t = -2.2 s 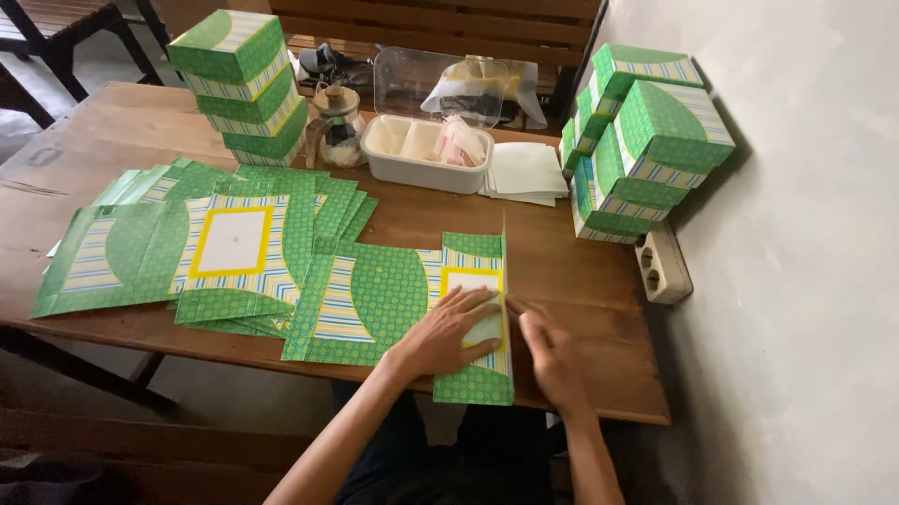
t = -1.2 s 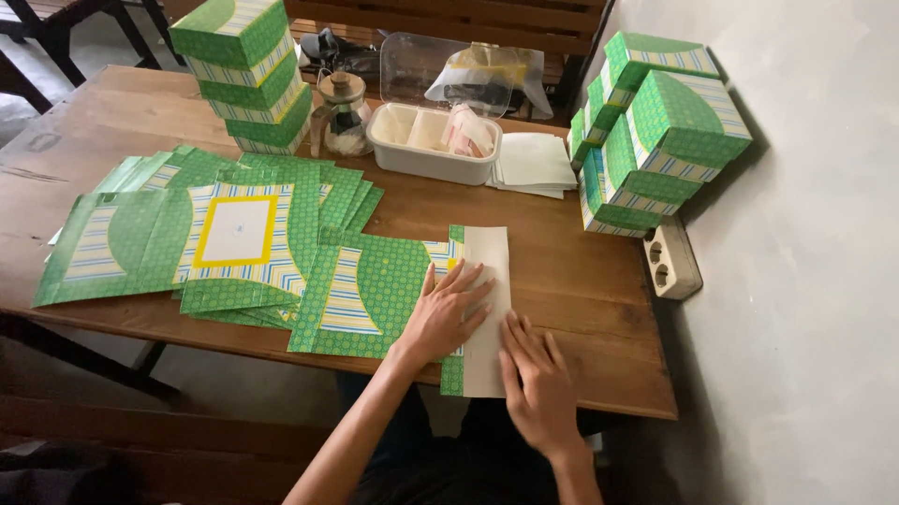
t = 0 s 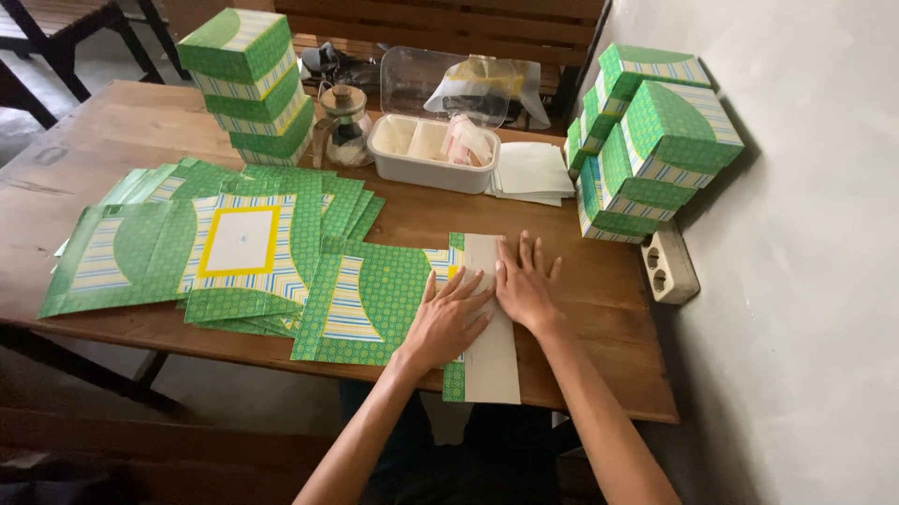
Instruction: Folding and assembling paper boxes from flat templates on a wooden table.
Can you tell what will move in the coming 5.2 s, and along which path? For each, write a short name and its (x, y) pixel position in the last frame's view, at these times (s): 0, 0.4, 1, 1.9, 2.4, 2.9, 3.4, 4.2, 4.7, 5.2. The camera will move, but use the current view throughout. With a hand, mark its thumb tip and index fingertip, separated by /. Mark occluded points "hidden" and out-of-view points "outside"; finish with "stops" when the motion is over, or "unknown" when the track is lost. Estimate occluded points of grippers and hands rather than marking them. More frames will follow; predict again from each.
green patterned paper box template: (417, 307) (415, 307) (415, 308) (413, 309) (414, 307) (414, 307) (415, 308) (440, 311) (449, 313) (448, 313)
left hand: (492, 317)/(499, 288) (491, 315)/(494, 287) (491, 316)/(494, 288) (490, 320)/(496, 295) (491, 318)/(496, 290) (491, 320)/(498, 295) (447, 272)/(462, 258) (386, 282)/(433, 262) (426, 401)/(480, 440) (391, 348)/(420, 349)
right hand: (498, 264)/(500, 241) (503, 350)/(512, 311) (502, 340)/(505, 303) (504, 332)/(502, 300) (505, 381)/(502, 340) (504, 295)/(501, 272) (497, 305)/(463, 294) (539, 332)/(547, 304) (557, 319)/(561, 294) (551, 323)/(554, 298)

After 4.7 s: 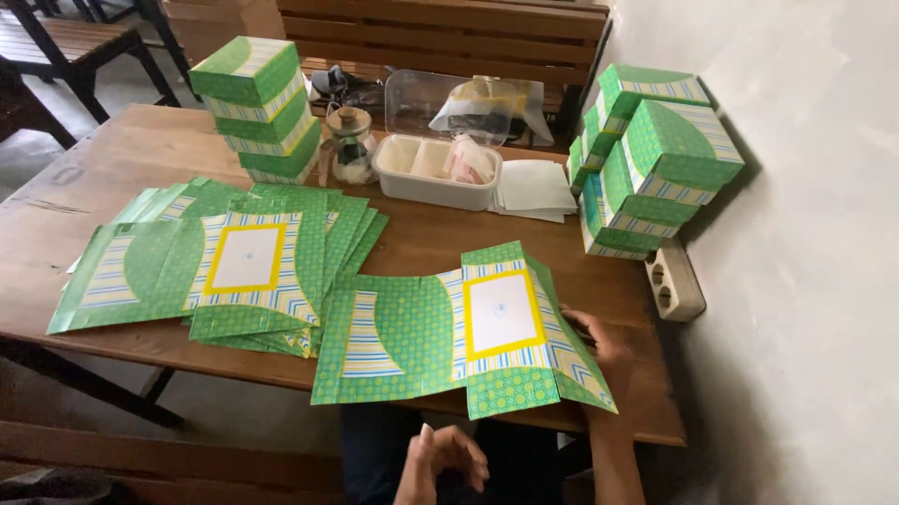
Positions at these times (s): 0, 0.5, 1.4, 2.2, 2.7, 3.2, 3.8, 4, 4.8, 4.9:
green patterned paper box template: (452, 330) (450, 329) (504, 292) (475, 286) stops
left hand: (428, 420)/(483, 461) (394, 365)/(422, 366) (530, 257)/(512, 220) (510, 364)/(497, 316) (513, 394)/(519, 373) (519, 394)/(524, 370) (469, 345)/(487, 325) (501, 369)/(516, 348) (507, 378)/(513, 353) (505, 378)/(512, 354)
right hand: (561, 337)/(565, 311) (555, 340)/(558, 315) (492, 361)/(481, 412) (527, 382)/(520, 373) (588, 397)/(579, 378) (544, 405)/(561, 364) (499, 415)/(493, 381) (495, 421)/(493, 385) (519, 378)/(568, 341) (518, 366)/(567, 333)

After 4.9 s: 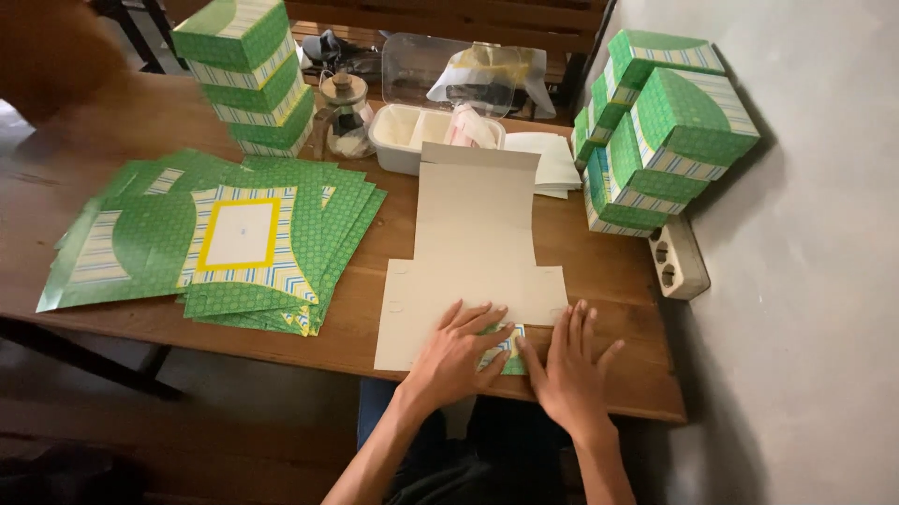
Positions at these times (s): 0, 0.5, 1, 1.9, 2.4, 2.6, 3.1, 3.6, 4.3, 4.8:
left hand: (506, 353)/(513, 329) (505, 356)/(514, 333) (507, 353)/(513, 331) (503, 354)/(514, 330) (503, 356)/(513, 329) (508, 353)/(514, 331) (508, 350)/(513, 327) (504, 350)/(512, 325) (502, 346)/(512, 329) (488, 334)/(495, 283)
right hand: (519, 342)/(568, 308) (514, 316)/(558, 285) (525, 393)/(524, 351) (510, 348)/(518, 309) (509, 352)/(516, 312) (511, 392)/(519, 348) (521, 398)/(521, 358) (512, 350)/(514, 311) (525, 407)/(525, 363) (490, 343)/(502, 307)

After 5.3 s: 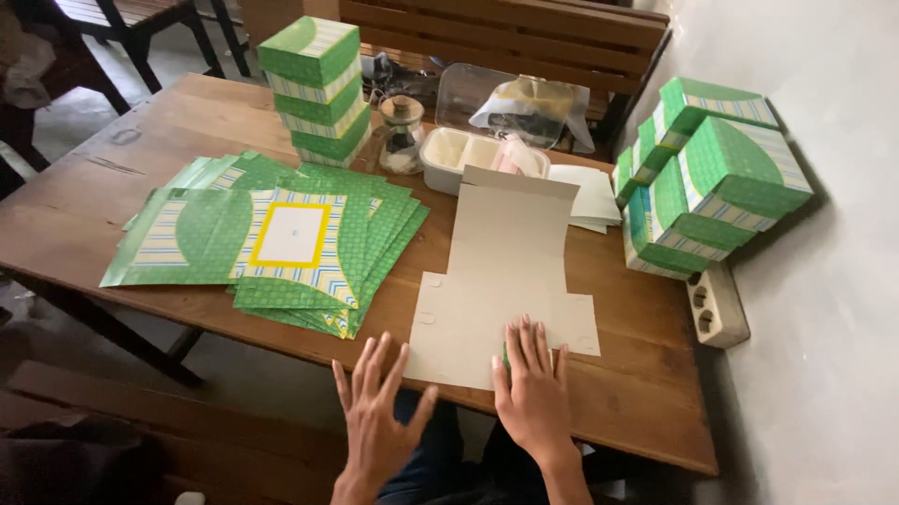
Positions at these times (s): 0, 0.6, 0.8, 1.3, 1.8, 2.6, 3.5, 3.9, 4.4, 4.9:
left hand: (435, 391)/(408, 345) (504, 399)/(482, 336) (515, 409)/(505, 351) (494, 405)/(501, 361) (495, 419)/(508, 377) (484, 402)/(494, 359) (453, 364)/(461, 353) (468, 370)/(469, 329) (463, 434)/(458, 379) (472, 381)/(468, 342)
right hand: (495, 361)/(508, 324) (499, 363)/(512, 325) (533, 355)/(529, 318) (506, 367)/(495, 338) (520, 367)/(515, 333) (495, 370)/(496, 332) stops

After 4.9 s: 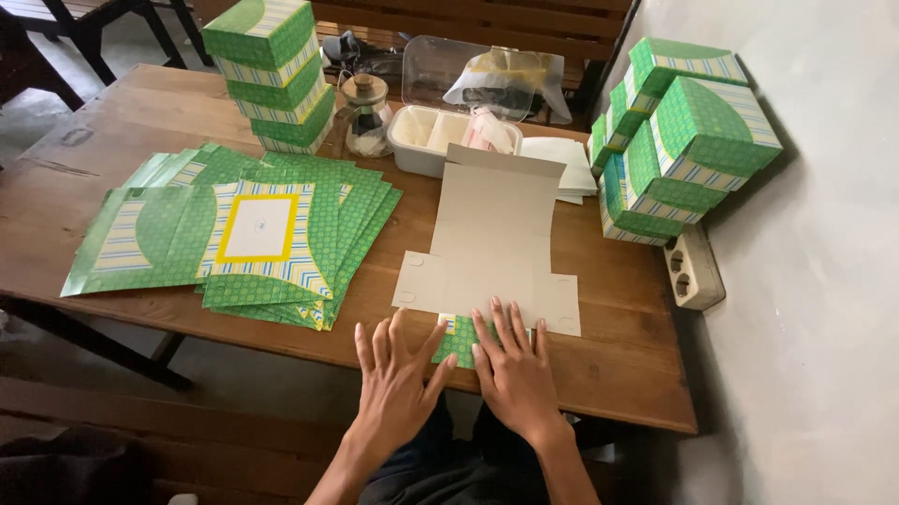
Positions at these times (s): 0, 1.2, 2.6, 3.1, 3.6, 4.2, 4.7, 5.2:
green patterned paper box template: (490, 261) (494, 258) (486, 264) (488, 272) (491, 274) (497, 275) (501, 273) (490, 280)
left hand: (451, 361)/(446, 323) (462, 388)/(450, 334) (471, 357)/(480, 324) (455, 372)/(456, 313) (446, 342)/(428, 278) (451, 334)/(434, 280) (443, 336)/(425, 248) (442, 325)/(407, 286)
right hand: (474, 349)/(473, 311) (476, 344)/(477, 307) (471, 359)/(488, 308) (559, 351)/(550, 329) (564, 374)/(548, 342) (552, 353)/(554, 357) stops

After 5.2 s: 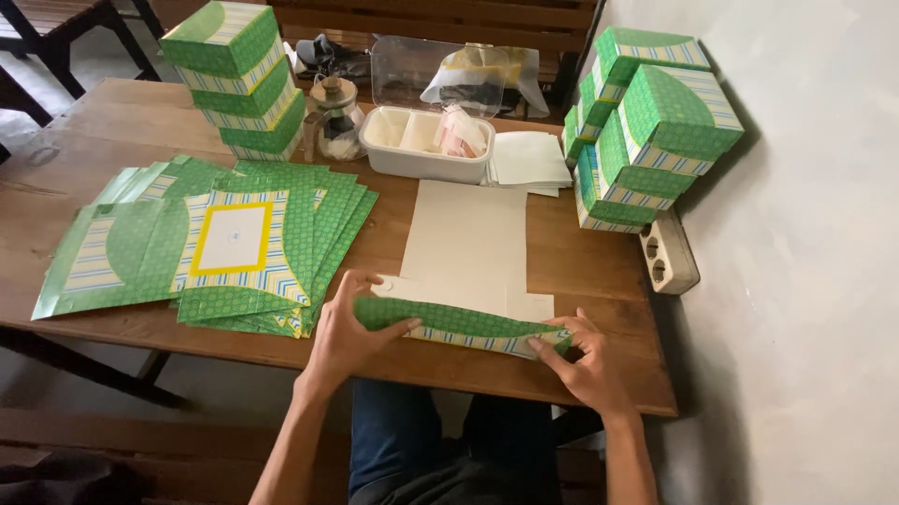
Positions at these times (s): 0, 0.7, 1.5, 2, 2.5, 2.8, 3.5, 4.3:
left hand: (416, 324)/(380, 288) (510, 386)/(502, 325) (504, 379)/(465, 300) (501, 382)/(480, 315) (495, 377)/(481, 316) (506, 384)/(481, 314) stops
right hand: (533, 345)/(533, 349) (524, 337)/(543, 338) (494, 357)/(485, 321) (496, 360)/(489, 328) (485, 360)/(494, 322) (486, 334)/(492, 305) (490, 365)/(497, 326) (492, 349)/(492, 326)

